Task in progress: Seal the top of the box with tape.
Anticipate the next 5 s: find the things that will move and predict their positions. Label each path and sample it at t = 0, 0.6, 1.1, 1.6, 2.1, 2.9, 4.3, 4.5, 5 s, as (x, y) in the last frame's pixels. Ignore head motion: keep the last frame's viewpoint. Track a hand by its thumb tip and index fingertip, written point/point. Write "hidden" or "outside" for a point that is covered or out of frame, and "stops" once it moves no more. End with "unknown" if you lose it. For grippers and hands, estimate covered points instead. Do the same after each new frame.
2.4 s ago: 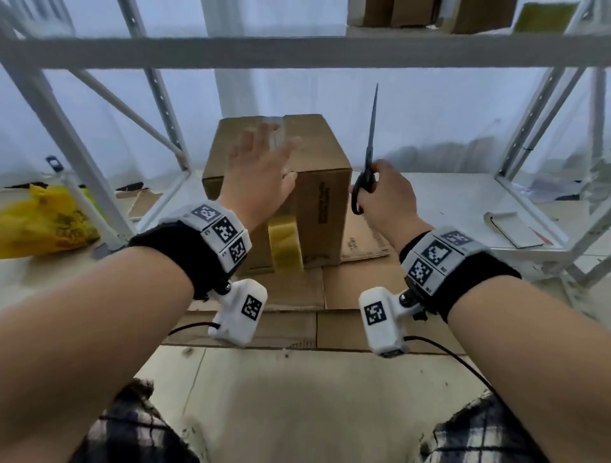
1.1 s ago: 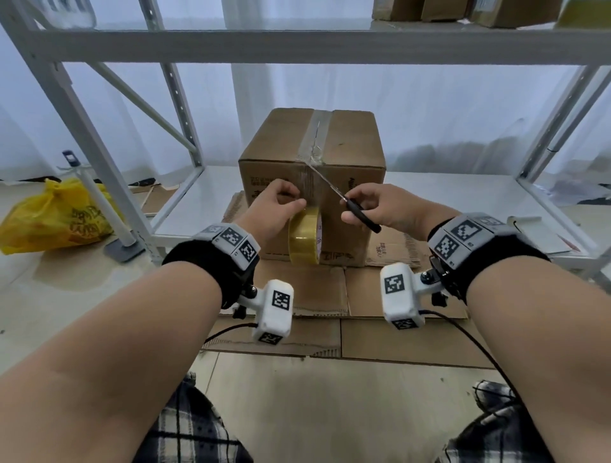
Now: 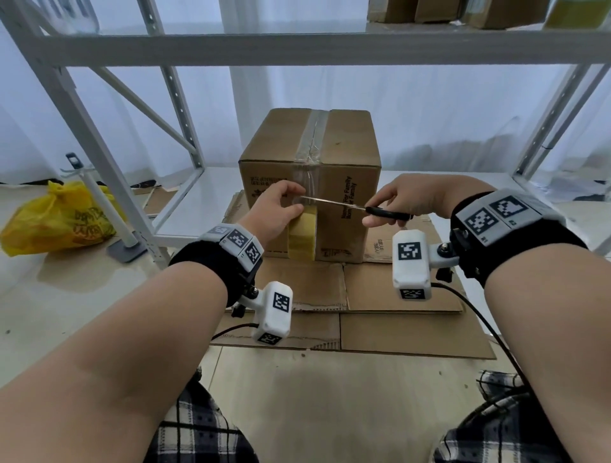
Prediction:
black-handled scissors: (363, 208) (350, 203) (362, 218) (393, 253) (472, 256) (480, 290) hidden hidden hidden
yellowish packing tape roll: (303, 234) (300, 230) (294, 241) (299, 233) (379, 272) (462, 234) hidden hidden hidden
left hand: (302, 204)/(306, 190) (302, 203)/(307, 189) (308, 212)/(307, 188) (311, 208)/(312, 186) (393, 250)/(395, 231) (460, 254)/(482, 250) (307, 169)/(304, 148) (309, 183)/(300, 154) (262, 143)/(259, 154)
right hand: (357, 219)/(359, 215) (350, 219)/(345, 209) (361, 235)/(363, 223) (391, 271)/(393, 261) (453, 262)/(471, 261) (490, 290)/(498, 296) (330, 163)/(326, 147) (315, 164)/(321, 150) (328, 140)/(332, 140)

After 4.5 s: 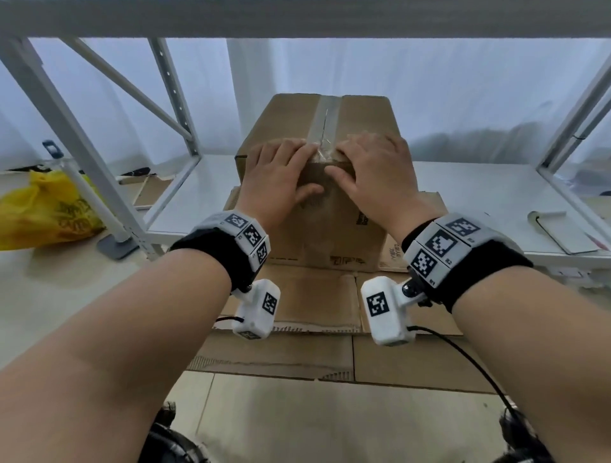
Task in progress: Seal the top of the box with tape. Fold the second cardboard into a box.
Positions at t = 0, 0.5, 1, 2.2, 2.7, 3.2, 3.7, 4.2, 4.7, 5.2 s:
printed cardboard box with sheep logo: (320, 186) (320, 183) (322, 187) (296, 211) (288, 219) (301, 231) (296, 231) (287, 219) (273, 154) (293, 209)
left hand: (321, 186)/(310, 149) (263, 135)/(259, 148) (248, 144)/(231, 160) (278, 158)/(269, 138) (227, 129)/(195, 131) (300, 162)/(301, 144) (213, 166)/(208, 158) (167, 129)/(146, 150) outside/(41, 82) (93, 150)/(117, 171)
right hand: (329, 164)/(336, 145) (347, 135)/(350, 134) (390, 133)/(397, 108) (353, 158)/(378, 139) (352, 149)/(408, 136) (325, 157)/(320, 141) (334, 156)/(350, 164) (322, 136)/(365, 132) (379, 137)/(440, 15) (424, 179)/(411, 182)

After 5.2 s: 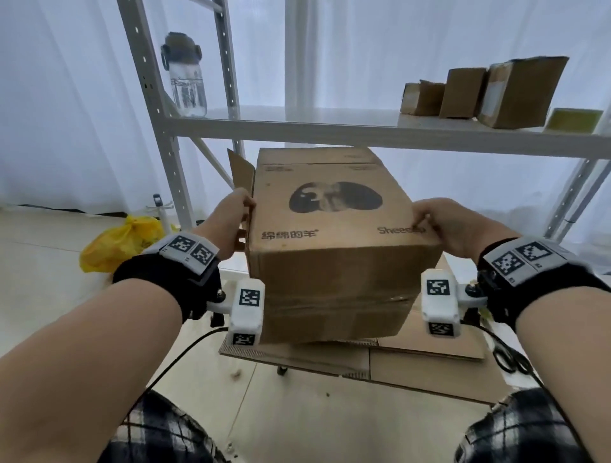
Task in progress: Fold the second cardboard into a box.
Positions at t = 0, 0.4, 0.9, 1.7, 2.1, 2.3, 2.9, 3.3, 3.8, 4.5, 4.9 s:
printed cardboard box with sheep logo: (334, 243) (335, 201) (333, 255) (298, 252) (288, 254) (297, 249) (316, 255) (269, 238) (160, 220) (198, 271) (204, 269)
left hand: (252, 198)/(259, 208) (273, 216)/(257, 199) (262, 187)/(251, 184) (229, 192)/(246, 196) (231, 188)/(237, 178) (247, 184)/(240, 176) (261, 189)/(249, 190) (207, 168)/(193, 172) (96, 194)/(87, 201) (142, 257)/(143, 248) (151, 269)/(155, 248)
right hand: (410, 223)/(404, 224) (385, 221)/(406, 206) (413, 193)/(414, 198) (307, 222)/(302, 234) (274, 188)/(299, 210) (313, 178)/(340, 182) (345, 188)/(381, 206) (319, 192)/(334, 189) (208, 200)/(216, 206) (205, 272)/(213, 277) (198, 266)/(198, 253)

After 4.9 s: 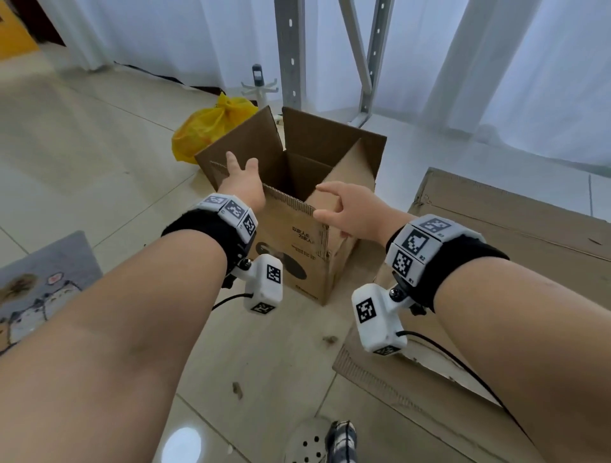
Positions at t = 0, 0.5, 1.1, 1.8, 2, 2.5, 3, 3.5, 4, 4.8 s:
second cardboard box with torn label: (516, 239) (516, 239) (516, 239) (605, 319) outside outside outside outside outside outside
left hand: (243, 195)/(251, 159) (426, 166)/(427, 129) outside outside outside outside outside outside outside unknown
right hand: (314, 211)/(314, 184) (563, 205)/(543, 206) outside outside outside outside outside outside outside unknown

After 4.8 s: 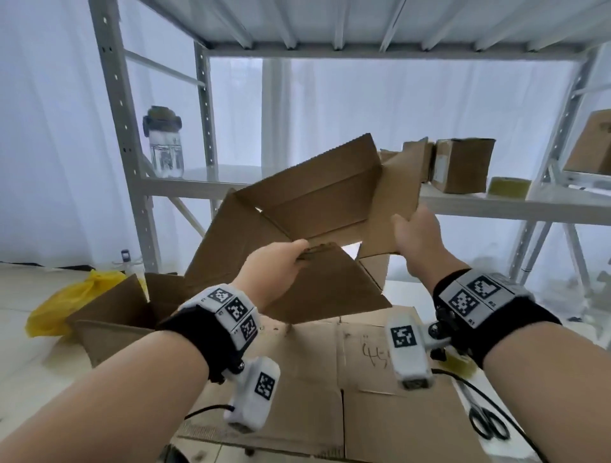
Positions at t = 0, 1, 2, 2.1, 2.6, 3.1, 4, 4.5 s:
second cardboard box with torn label: (315, 234) (295, 276) (298, 282) (298, 284) (297, 281) (284, 285) (282, 279) (290, 284)
left hand: (306, 258)/(305, 249) (363, 277)/(341, 222) (281, 315)/(272, 343) (286, 320)/(272, 345) (298, 338)/(260, 337) (292, 364)/(248, 339) (280, 357)/(290, 317) (294, 365)/(298, 342)
right hand: (396, 215)/(399, 208) (361, 220)/(363, 234) (353, 341)/(338, 374) (349, 348)/(336, 367) (307, 358)/(327, 342) (317, 342)/(317, 365) (284, 357)/(329, 313) (325, 362)/(321, 339)

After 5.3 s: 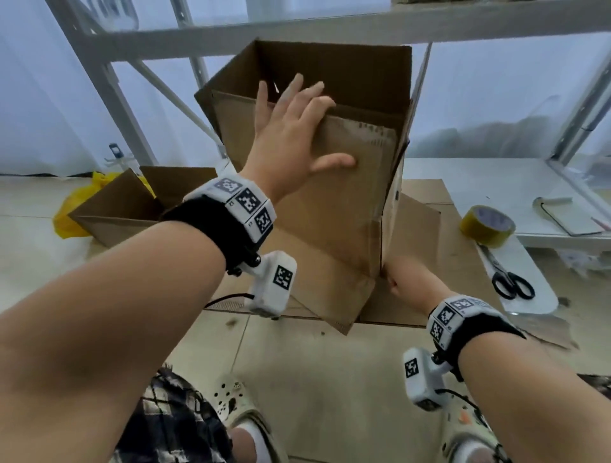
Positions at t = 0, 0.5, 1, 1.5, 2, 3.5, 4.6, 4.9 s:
second cardboard box with torn label: (320, 181) (321, 189) (297, 185) (296, 181) (305, 176) (324, 192) (312, 199) (309, 200)
left hand: (356, 155)/(331, 108) (356, 194)/(328, 164) (305, 159)/(280, 154) (347, 162)/(304, 175) (370, 151)/(358, 170) (350, 144)/(351, 132) (286, 179)/(269, 161) (274, 170)/(264, 149)
right hand: (390, 278)/(386, 280) (425, 94)/(438, 72) (407, 131)/(412, 118) (377, 110)/(372, 107) (400, 94)/(405, 109) (381, 106)/(413, 94) (353, 184)/(343, 173) (349, 180)/(344, 176)

